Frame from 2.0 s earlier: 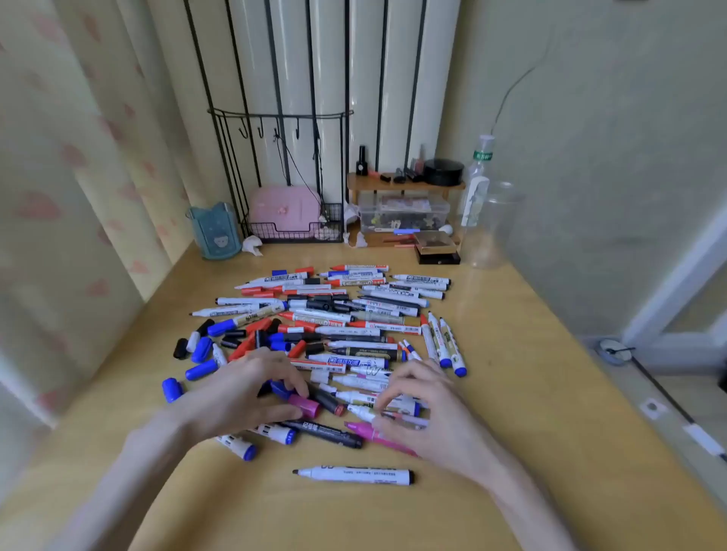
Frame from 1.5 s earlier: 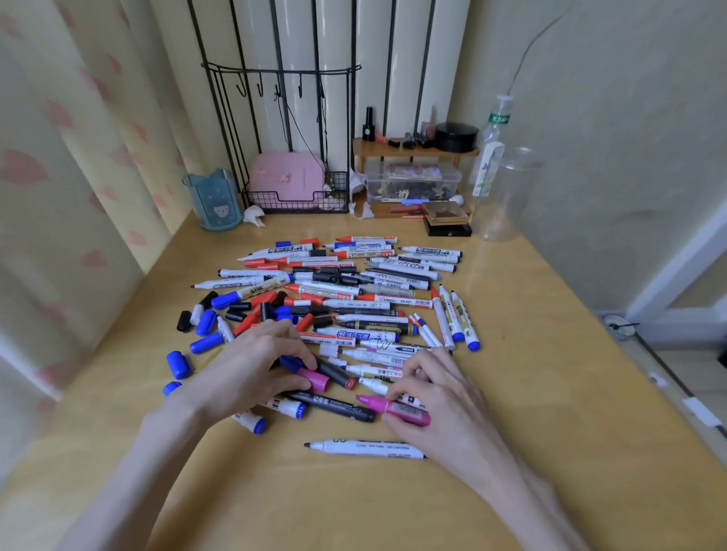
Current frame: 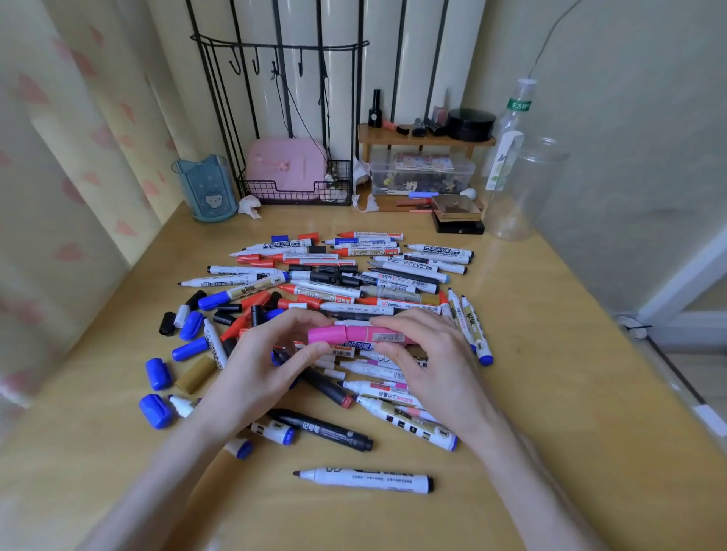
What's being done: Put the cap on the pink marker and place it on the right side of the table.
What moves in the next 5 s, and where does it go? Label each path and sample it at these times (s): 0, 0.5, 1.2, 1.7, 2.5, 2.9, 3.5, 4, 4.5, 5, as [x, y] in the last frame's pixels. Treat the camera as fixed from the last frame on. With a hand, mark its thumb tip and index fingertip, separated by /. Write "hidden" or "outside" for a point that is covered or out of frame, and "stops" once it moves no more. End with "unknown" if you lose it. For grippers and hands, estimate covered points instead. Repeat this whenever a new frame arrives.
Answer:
pink marker: [384, 335] [375, 337] [373, 338] [381, 330] [347, 352] [362, 347] [391, 326] [534, 318] [541, 326] [538, 327]
pink marker cap: [326, 335] [337, 337] [343, 337] [348, 328] [323, 353] [328, 348] [347, 321] [495, 301] [505, 311] [507, 308]
left hand: [325, 345]/[330, 325] [337, 344]/[345, 320] [346, 339]/[350, 322] [329, 325]/[333, 293] [382, 347]/[364, 301] [387, 367]/[364, 289] [375, 348]/[351, 279] [383, 358]/[373, 290] [363, 350]/[350, 277] [355, 348]/[338, 279]
right hand: [380, 344]/[373, 318] [386, 343]/[375, 318] [382, 344]/[373, 322] [386, 339]/[379, 313] [369, 344]/[345, 334] [362, 348]/[351, 329] [380, 333]/[382, 312] [518, 318]/[519, 304] [529, 325]/[529, 308] [522, 321]/[527, 316]

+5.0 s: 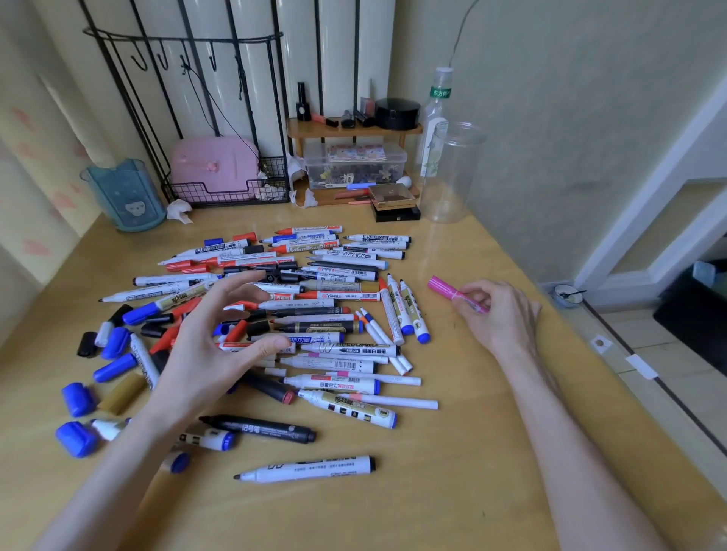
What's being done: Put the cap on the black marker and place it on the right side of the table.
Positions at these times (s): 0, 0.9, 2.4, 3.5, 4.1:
thick black marker with red end: [267, 386] [267, 386] [248, 325] [299, 309] [271, 332]
slim red marker cap: hidden hidden [159, 325] [203, 304] [173, 306]
left hand: [285, 342]/[265, 274] [210, 327]/[214, 304] [164, 316]/[167, 308] [206, 315]/[211, 295] [180, 313]/[187, 301]
right hand: [456, 297]/[460, 292] [367, 310]/[371, 289] [272, 343]/[286, 339] [322, 316]/[308, 298] [293, 338]/[283, 326]

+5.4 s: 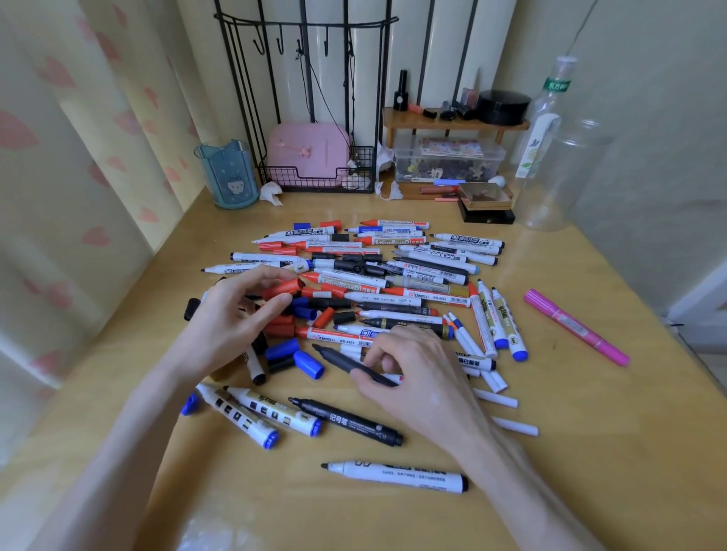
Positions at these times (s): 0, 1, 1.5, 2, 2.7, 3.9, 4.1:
thick black marker with red end: [354, 366] [350, 352] [362, 339] [373, 324] [379, 322] [387, 322] [386, 319]
wide red marker cap: [279, 327] [279, 327] [279, 327] [271, 323] [312, 314] [342, 318] [342, 315]
slim red marker cap: [283, 289] [256, 303] hidden hidden hidden [253, 306] [253, 306]
left hand: [290, 297]/[298, 282] [262, 309]/[267, 290] [281, 338]/[283, 321] [263, 324]/[259, 316] [315, 321]/[320, 312] [346, 324]/[350, 305] [348, 319]/[352, 302]
right hand: [355, 373]/[374, 376] [356, 371]/[368, 365] [370, 355]/[381, 352] [380, 338]/[388, 335] [400, 326]/[390, 316] [406, 324]/[391, 311] [406, 322]/[393, 310]

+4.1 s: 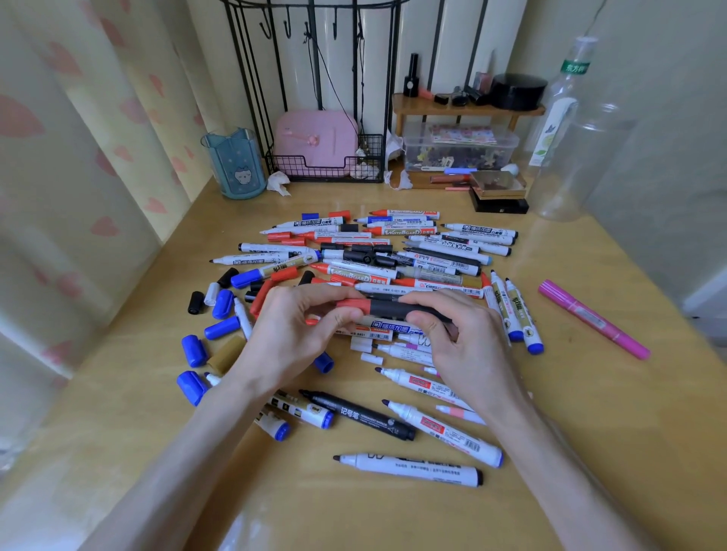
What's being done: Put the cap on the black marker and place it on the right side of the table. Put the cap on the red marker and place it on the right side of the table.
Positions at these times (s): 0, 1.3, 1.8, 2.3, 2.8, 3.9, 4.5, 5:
thick black marker with red end: [400, 310] [405, 306] [509, 305] [602, 322] [610, 321] [602, 335] stops
wide red marker cap: [353, 306] [338, 295] [440, 281] [543, 300] [560, 299] stops
slim red marker cap: [261, 298] [261, 298] [261, 298] [261, 298] [261, 298] [261, 298] [269, 291] [332, 278]
slim black-bodied red marker: hidden [405, 297] [405, 297] [405, 297] [405, 297] [405, 297] [405, 292] [435, 268]
left hand: [360, 310]/[363, 293] [350, 305]/[354, 290] [414, 309]/[414, 273] [449, 309]/[459, 295] [386, 291]/[399, 278] [254, 297]/[265, 275] [265, 298]/[258, 294] [327, 288]/[330, 273]
right hand: [419, 313]/[405, 301] [403, 319]/[402, 307] [462, 304]/[467, 294] [555, 319]/[568, 309] [566, 315]/[583, 296] [441, 297]/[442, 297] [437, 290]/[440, 293] [474, 283]/[464, 273]

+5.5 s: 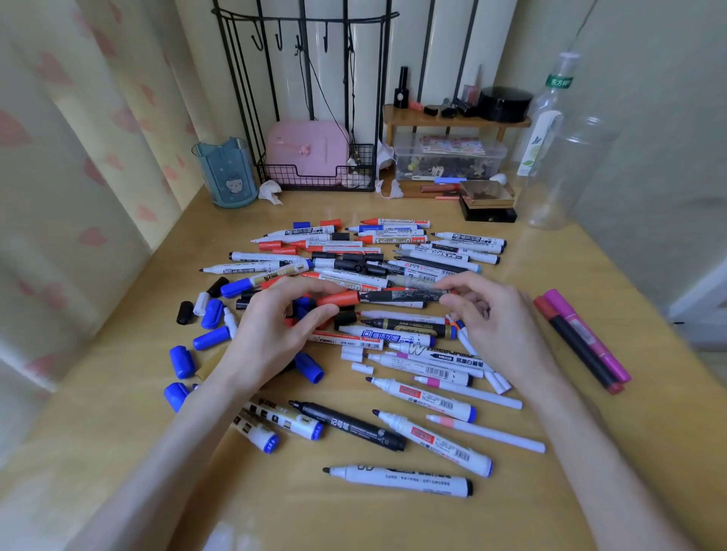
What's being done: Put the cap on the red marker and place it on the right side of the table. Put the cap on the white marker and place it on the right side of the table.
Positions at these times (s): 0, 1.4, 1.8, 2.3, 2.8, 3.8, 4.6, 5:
slim red marker cap: [338, 299] [377, 320] [473, 288] [527, 303] [540, 302] [533, 299] stops
slim black-bodied red marker: [403, 295] [431, 329] [513, 309] [547, 316] [565, 320] [555, 330] stops
left hand: [331, 308]/[339, 285] [380, 332]/[383, 307] [411, 324]/[403, 282] [388, 318]/[386, 282] [385, 319]/[383, 285] [303, 297]/[305, 274] [254, 279]/[251, 260] [238, 276]/[236, 255]
right hand: [447, 297]/[436, 290] [401, 329]/[404, 318] [490, 301]/[497, 301] [534, 314]/[540, 303] [544, 312]/[558, 291] [454, 295]/[459, 259] [338, 248]/[336, 227] [317, 238]/[312, 236]

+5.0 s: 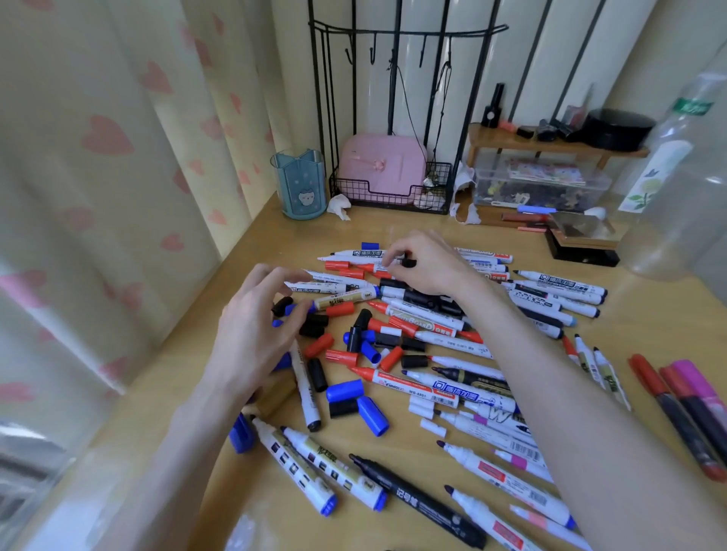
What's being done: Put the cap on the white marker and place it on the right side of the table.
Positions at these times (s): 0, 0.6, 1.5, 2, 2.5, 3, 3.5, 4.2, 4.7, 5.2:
small black marker cap: [407, 262] [382, 282] stops
white and pale blue marker cap: hidden hidden [388, 258] [353, 321] [343, 309] [342, 311] [340, 311] [363, 337] hidden hidden
thin white pen with pink band: [525, 465] [525, 465] [525, 465] [525, 465] [525, 465] [525, 465] [525, 465] [525, 465] [525, 465] [547, 472]
left hand: [307, 302]/[308, 280] [300, 300]/[306, 280] [295, 294]/[302, 273] [365, 335]/[365, 314] [352, 315]/[352, 300] [352, 320]/[351, 312] [350, 321]/[350, 311] [371, 343]/[375, 329] [371, 359]/[381, 343] [429, 440]/[429, 424]
right hand: [388, 266]/[383, 263] [426, 277]/[424, 280] [395, 257]/[397, 261] [364, 325]/[371, 322] [489, 358]/[494, 361] [519, 395]/[524, 397] [531, 431]/[541, 427] [528, 434]/[541, 434] [563, 454]/[565, 463] [562, 495]/[569, 488]

